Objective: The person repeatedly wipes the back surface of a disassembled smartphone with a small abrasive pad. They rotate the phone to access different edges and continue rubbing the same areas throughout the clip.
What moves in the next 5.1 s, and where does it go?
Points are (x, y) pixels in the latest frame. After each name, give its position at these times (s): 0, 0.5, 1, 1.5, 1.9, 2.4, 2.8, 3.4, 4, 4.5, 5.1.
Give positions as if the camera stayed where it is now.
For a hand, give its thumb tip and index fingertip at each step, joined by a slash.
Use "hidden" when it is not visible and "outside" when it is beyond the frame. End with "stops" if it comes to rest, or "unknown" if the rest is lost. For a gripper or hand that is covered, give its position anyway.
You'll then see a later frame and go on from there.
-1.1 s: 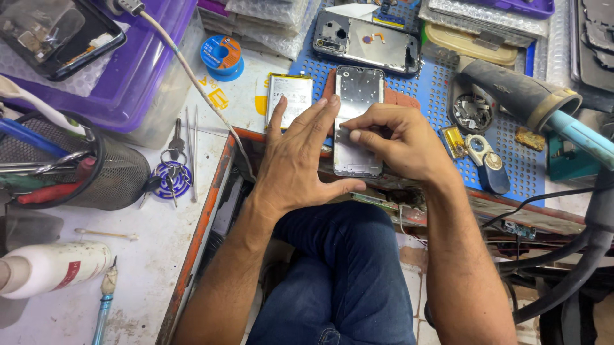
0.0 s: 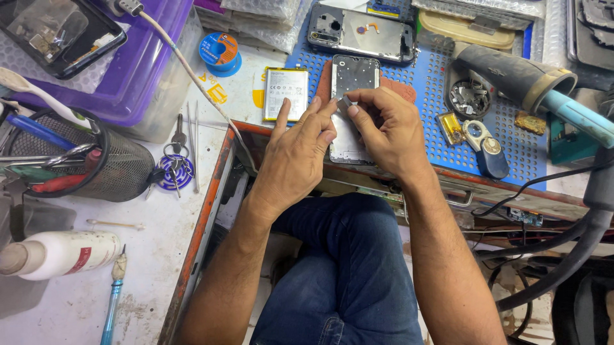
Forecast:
small dark abrasive pad: (344, 103) (351, 105) (339, 111) (333, 129) (343, 134) (333, 159) (332, 126) (333, 135) (332, 159) (332, 154) (335, 159)
left hand: (332, 134)/(330, 131) (314, 156)/(312, 148) (346, 201)/(294, 111) (363, 171)/(307, 73) (364, 177)/(306, 76) (363, 167)/(308, 76) (362, 167)/(311, 77) (363, 168)/(312, 77) (360, 170)/(311, 77) (359, 174)/(311, 77) (359, 175)/(313, 76)
right hand: (353, 110)/(351, 97) (358, 112)/(355, 102) (346, 117)/(346, 108) (342, 131)/(338, 122) (345, 136)/(345, 128) (343, 158)/(339, 150) (339, 132)/(339, 124) (340, 139)/(339, 132) (342, 158)/(337, 149) stops

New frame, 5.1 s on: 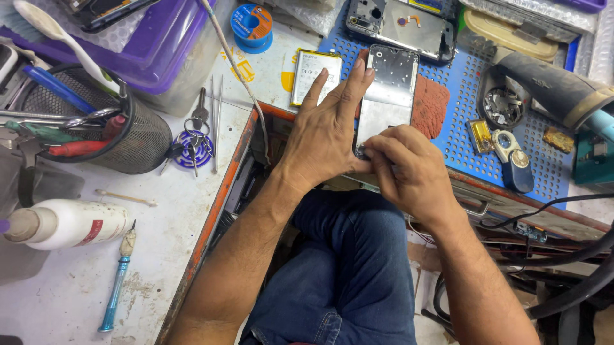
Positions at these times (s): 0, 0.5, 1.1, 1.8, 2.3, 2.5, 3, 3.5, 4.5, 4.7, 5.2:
small dark abrasive pad: (362, 150) (361, 146) (360, 147) (361, 149) (360, 148) (359, 148) (362, 140) (361, 130) stops

